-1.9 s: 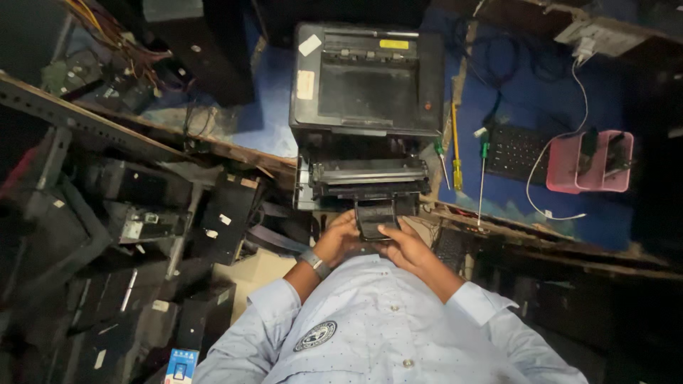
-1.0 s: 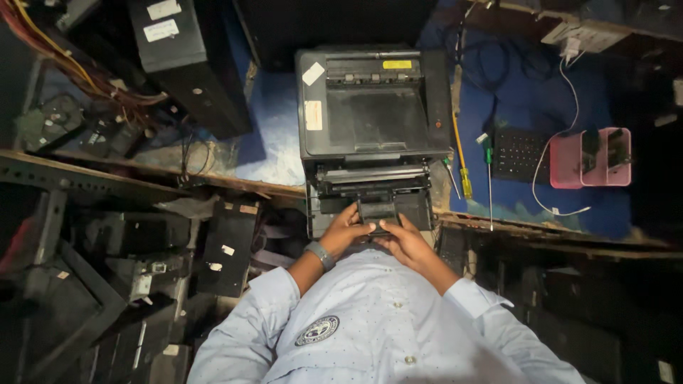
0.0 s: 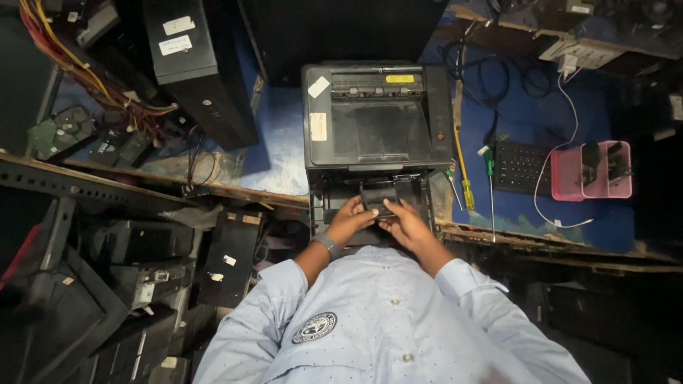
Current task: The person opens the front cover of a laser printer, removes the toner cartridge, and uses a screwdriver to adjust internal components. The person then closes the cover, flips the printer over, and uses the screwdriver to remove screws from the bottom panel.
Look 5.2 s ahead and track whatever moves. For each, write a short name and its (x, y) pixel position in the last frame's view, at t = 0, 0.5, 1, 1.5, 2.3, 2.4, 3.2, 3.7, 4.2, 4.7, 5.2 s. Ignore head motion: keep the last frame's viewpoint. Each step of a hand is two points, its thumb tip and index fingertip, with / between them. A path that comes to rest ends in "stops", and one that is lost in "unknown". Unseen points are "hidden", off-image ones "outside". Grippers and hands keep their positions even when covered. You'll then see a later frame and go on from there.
left hand: (375, 211)/(373, 197) (372, 189)/(371, 184) (368, 180)/(365, 175) (369, 177)/(361, 177) (370, 171)/(368, 178) (370, 174)/(367, 182) (366, 189)/(367, 192) (375, 181)/(366, 180) (375, 174)/(359, 180) (370, 180)/(363, 177) (372, 178)/(358, 181)
right hand: (388, 202)/(384, 199) (384, 177)/(379, 182) (393, 174)/(385, 170) (386, 163)/(382, 156) (386, 180)/(382, 177) (387, 181)/(383, 179) (400, 197)/(395, 198) (436, 213)/(429, 212) (402, 184)/(395, 186) (384, 173)/(379, 173) (381, 173)/(382, 167)

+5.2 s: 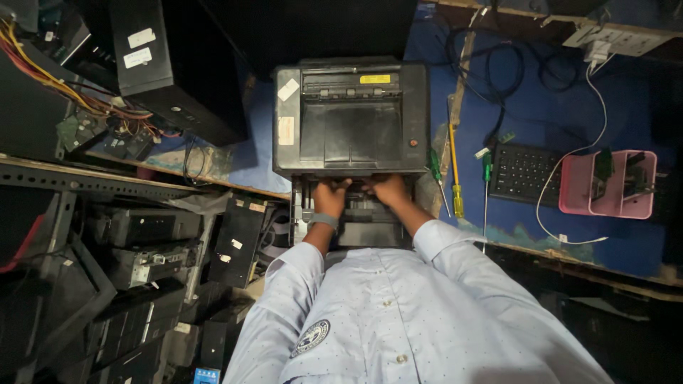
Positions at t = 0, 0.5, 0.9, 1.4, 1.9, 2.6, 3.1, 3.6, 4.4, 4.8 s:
black laser printer: (351, 128) (351, 128) (351, 128) (351, 128) (354, 123) (356, 120) (350, 113) (354, 117) stops
left hand: (351, 179)/(338, 181) (352, 175)/(344, 173) (348, 177)/(346, 173) (303, 220)/(289, 216) (294, 213)/(289, 208) (299, 183)/(285, 182) (305, 175)/(285, 171) (298, 168)/(274, 143) (307, 168)/(278, 146) (300, 158)/(282, 141)
right hand: (359, 174)/(363, 168) (372, 180)/(368, 177) (375, 176)/(369, 179) (382, 176)/(379, 177) (393, 155)/(370, 174) (385, 115)/(353, 146) (385, 132)/(402, 107) (413, 173)/(432, 146) (426, 177)/(436, 159) (416, 161)/(429, 143)

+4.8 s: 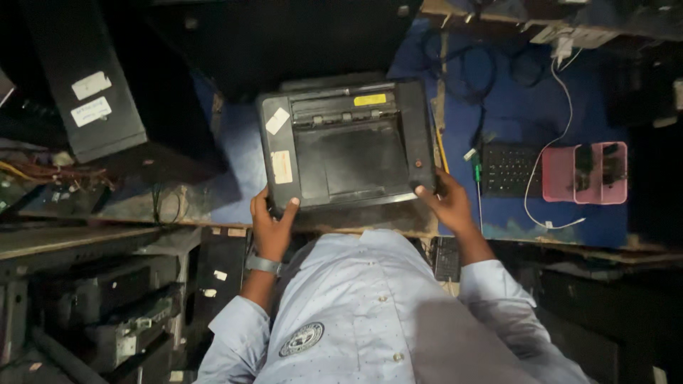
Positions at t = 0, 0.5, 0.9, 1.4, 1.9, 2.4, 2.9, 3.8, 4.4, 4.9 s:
black laser printer: (348, 146) (342, 166) stops
left hand: (295, 202)/(270, 185) (280, 197)/(256, 180) (306, 148)/(303, 105) (304, 137)/(306, 122) (306, 139)/(305, 122) (300, 132)/(294, 107) (316, 149)/(296, 116) (311, 144)/(312, 135) stops
right hand: (417, 189)/(425, 166) (398, 179)/(432, 142) (378, 140)/(383, 92) (380, 136)/(387, 95) (385, 134)/(387, 101) (387, 107)/(393, 97) (375, 147)/(396, 95) (373, 140)/(383, 123) (373, 142)/(371, 132) (372, 141)/(371, 132)

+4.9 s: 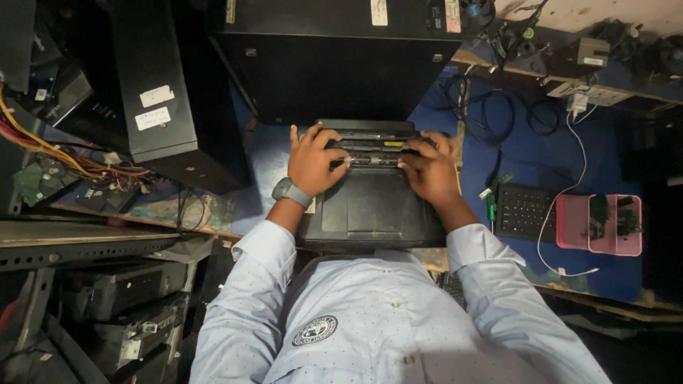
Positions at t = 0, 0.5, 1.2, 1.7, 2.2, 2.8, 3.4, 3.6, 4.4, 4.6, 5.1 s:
left hand: (346, 166)/(345, 159) (348, 164)/(349, 159) (350, 165)/(351, 159) (352, 164)/(352, 150) (354, 166)/(349, 137) (354, 176)/(355, 138) (348, 177)/(348, 142) (344, 176)/(344, 151) (350, 176)/(336, 158) (348, 177)/(335, 160) (332, 178)/(323, 154)
right hand: (401, 166)/(401, 158) (398, 167)/(400, 159) (399, 168)/(400, 161) (396, 166)/(399, 147) (393, 166)/(404, 143) (400, 165)/(407, 158) (410, 170)/(406, 145) (409, 170)/(409, 146) (406, 178)/(408, 168) (407, 181)/(411, 172) (406, 184)/(414, 162)

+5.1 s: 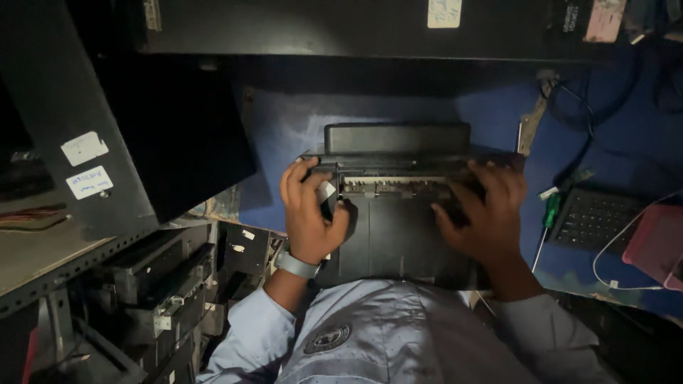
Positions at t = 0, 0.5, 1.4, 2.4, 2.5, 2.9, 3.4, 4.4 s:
left hand: (338, 204)/(326, 175) (350, 197)/(335, 186) (358, 198)/(354, 177) (369, 190)/(370, 178) (365, 188)/(369, 179) (368, 191)/(373, 183) (374, 190)/(376, 176) (375, 196)/(372, 189)
right hand: (437, 207)/(452, 182) (446, 196)/(446, 180) (436, 184)/(446, 175) (433, 189)/(438, 177) (432, 189)/(436, 177) (440, 195)/(449, 174) (503, 223)/(507, 216) (637, 329)/(566, 275)

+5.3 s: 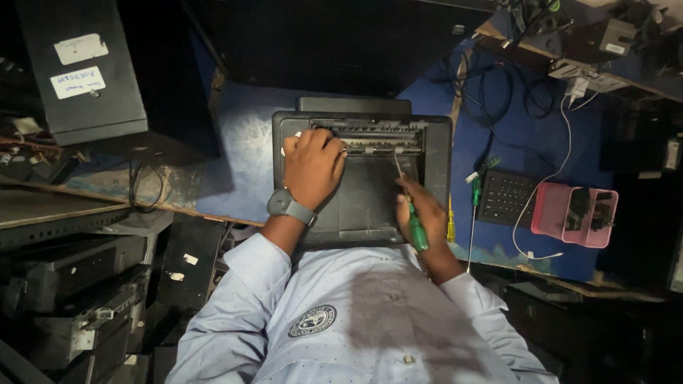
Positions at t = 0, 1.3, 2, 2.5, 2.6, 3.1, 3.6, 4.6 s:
short green-handled screwdriver: (411, 208) (398, 208) (406, 205) (397, 204) (393, 204) (415, 210) (419, 200) (412, 151)
right hand: (401, 196)/(403, 180) (386, 195)/(385, 177) (397, 191)/(400, 173) (391, 192)/(393, 176) (388, 195)/(386, 179) (407, 190)/(403, 182) (399, 190)/(406, 183) (392, 153)/(397, 143)

